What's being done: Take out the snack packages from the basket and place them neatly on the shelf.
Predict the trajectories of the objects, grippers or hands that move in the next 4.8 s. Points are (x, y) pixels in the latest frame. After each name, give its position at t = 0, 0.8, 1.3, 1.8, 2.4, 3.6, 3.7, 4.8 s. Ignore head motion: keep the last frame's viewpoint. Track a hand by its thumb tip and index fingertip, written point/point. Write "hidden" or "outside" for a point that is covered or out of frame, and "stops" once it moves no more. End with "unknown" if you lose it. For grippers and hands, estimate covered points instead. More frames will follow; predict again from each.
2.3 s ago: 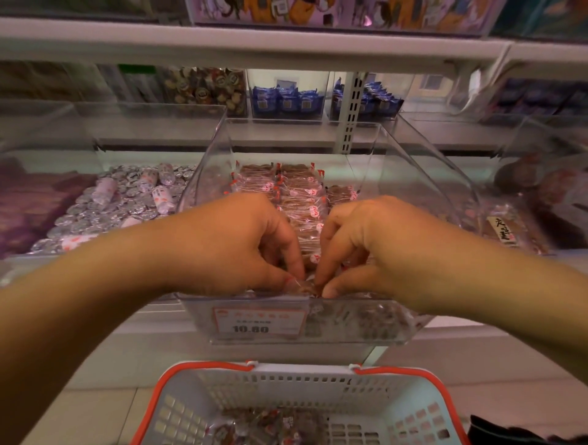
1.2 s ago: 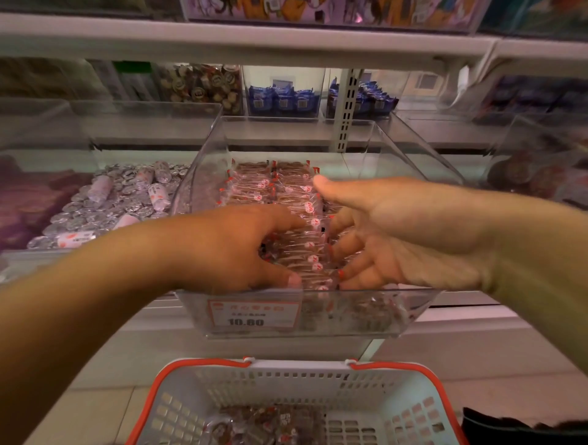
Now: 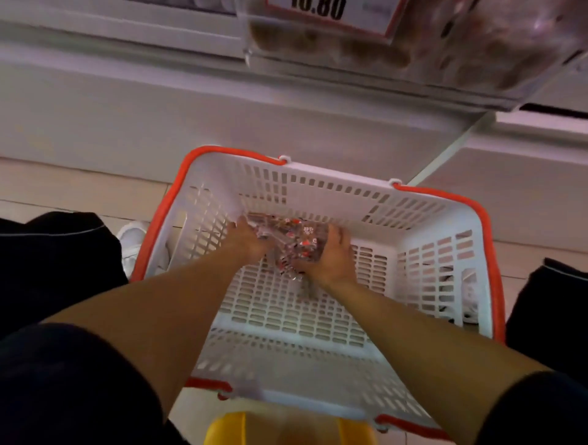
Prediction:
bunch of clear-wrapped brown snacks: (292, 239) (294, 242) (303, 242) (306, 237) (309, 260) (317, 274) (327, 259) outside
left hand: (276, 242)/(249, 221) (282, 242)/(270, 235) (284, 235)/(271, 231) (277, 234)/(274, 230) (291, 244)/(293, 245) (308, 264)/(309, 252) (322, 238)/(320, 220) unknown
right hand: (289, 262)/(329, 224) (309, 254)/(314, 262) (316, 254)/(328, 248) (319, 238)/(327, 240) (328, 265)/(329, 272) (352, 298)/(346, 287) (356, 277)/(354, 264) (578, 20)/outside

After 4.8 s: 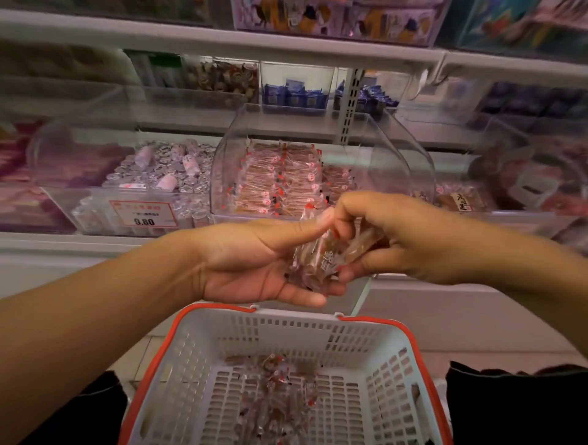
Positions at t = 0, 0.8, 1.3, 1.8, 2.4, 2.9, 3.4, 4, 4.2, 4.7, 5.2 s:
bunch of clear-wrapped brown snacks: (326, 252) (339, 153) (337, 161) stops
bunch of clear-wrapped brown snacks: hidden hidden hidden hidden (272, 411) (267, 414) (280, 407) (276, 373) (295, 356) (301, 350) (281, 343)
left hand: (339, 230)/(363, 257) (291, 154)/(286, 145) (289, 183)/(292, 173) (291, 238)/(271, 246) (267, 424)/(234, 423) (257, 426)/(247, 426) (252, 413)/(252, 419) (266, 353)/(277, 351) (266, 348)/(262, 348) (289, 334)/(312, 362) (266, 307)/(312, 326)
right hand: (340, 276)/(343, 238) (333, 172)/(351, 157) (345, 165)/(341, 146) (315, 141)/(328, 135) (274, 414)/(321, 383) (278, 405)/(290, 399) (292, 393)/(291, 386) (276, 391)/(269, 383) (309, 354)/(302, 346) (298, 343)/(286, 327) (274, 359)/(283, 302)

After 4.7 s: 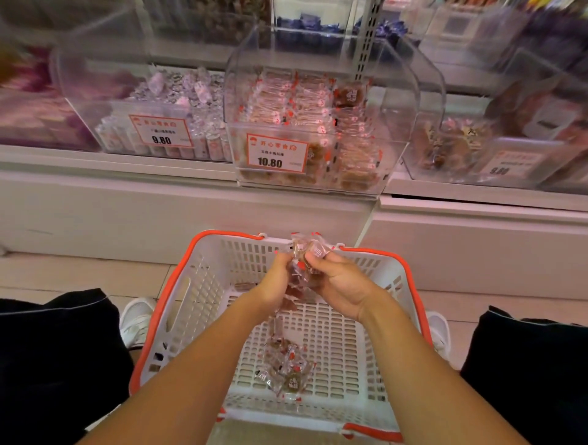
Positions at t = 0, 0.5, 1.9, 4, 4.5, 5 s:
bunch of clear-wrapped brown snacks: (304, 264) (287, 257) (350, 89) hidden hidden (352, 107)
bunch of clear-wrapped brown snacks: (287, 369) (287, 369) hidden (279, 370) (283, 342) (292, 306)
left hand: (295, 252)/(314, 276) (274, 226)/(315, 244) (290, 119)/(284, 119) (266, 396)/(270, 366) (280, 320)/(259, 326) (294, 291)/(303, 300)
right hand: (302, 257)/(292, 245) (280, 268)/(289, 223) (353, 111)/(363, 91) (284, 384)/(281, 359) (281, 340)/(279, 337) (291, 298)/(288, 295)

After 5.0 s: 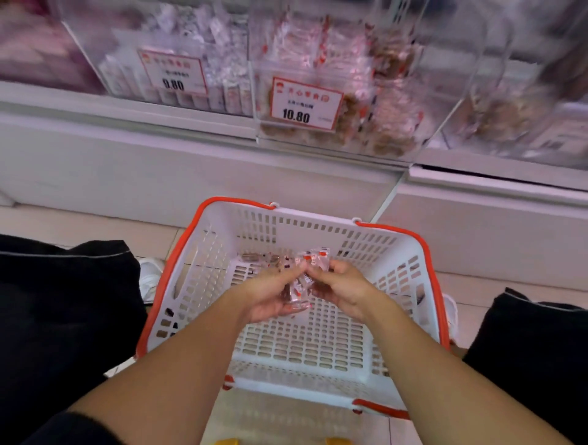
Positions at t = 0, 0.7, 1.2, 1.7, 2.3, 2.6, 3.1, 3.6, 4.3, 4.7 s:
bunch of clear-wrapped brown snacks: (304, 276) (306, 260) (303, 254) (327, 234) outside (400, 57) (391, 76) (390, 80) hidden hidden
left hand: (308, 262)/(316, 271) (308, 244)/(315, 255) (317, 243)/(322, 247) (347, 209)/(345, 220) outside/(385, 16) (329, 57)/(323, 52) (340, 60)/(330, 67) (343, 64)/(330, 70) (255, 288)/(246, 265) (275, 269)/(252, 259)
right hand: (304, 268)/(301, 265) (302, 258)/(302, 248) (308, 251)/(313, 231) (332, 230)/(309, 216) (445, 10)/outside (406, 80)/(404, 48) (392, 91)/(375, 30) (393, 86)/(400, 64) (303, 303)/(338, 274) (284, 262)/(323, 268)

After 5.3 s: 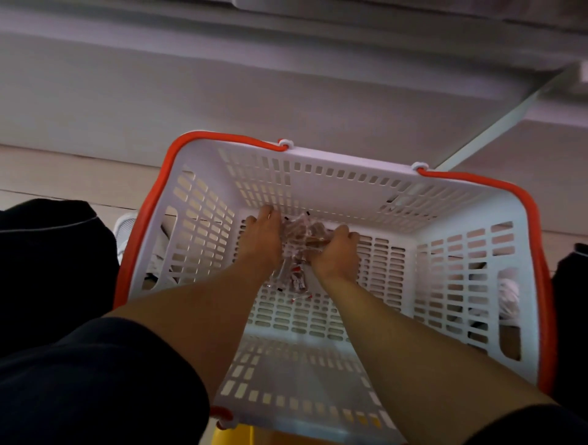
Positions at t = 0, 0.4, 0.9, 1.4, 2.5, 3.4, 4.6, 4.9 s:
bunch of clear-wrapped brown snacks: (303, 235) (304, 238) (299, 241) (355, 220) hidden hidden hidden outside
left hand: (269, 241)/(275, 220) (282, 245)/(274, 225) (284, 242)/(280, 254) (350, 188)/(358, 220) unknown
right hand: (305, 249)/(332, 236) (310, 251)/(323, 236) (309, 237)/(315, 232) (376, 230)/(364, 197) unknown

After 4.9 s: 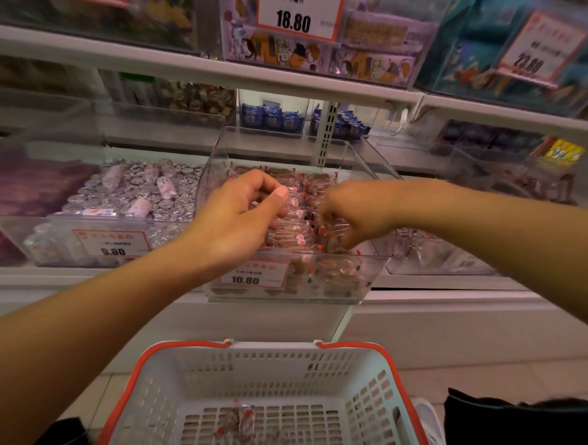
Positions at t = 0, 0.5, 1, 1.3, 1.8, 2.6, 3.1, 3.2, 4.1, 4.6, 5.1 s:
bunch of clear-wrapped brown snacks: (239, 425) (239, 425) (239, 425) (239, 425) (241, 441) outside outside outside outside (350, 381) (326, 303)
left hand: (285, 187)/(291, 194) (293, 227)/(287, 226) (257, 339)/(243, 341) outside/(202, 442) (230, 443)/(224, 413) outside outside outside (240, 415)/(248, 412) (321, 316)/(344, 343) (309, 301)/(331, 305)
right hand: (339, 246)/(337, 230) (329, 246)/(331, 220) (293, 403)/(286, 371) outside/(278, 412) outside (238, 444)/(253, 427) outside outside outside/(276, 438) (349, 367)/(328, 330) (364, 304)/(344, 273)

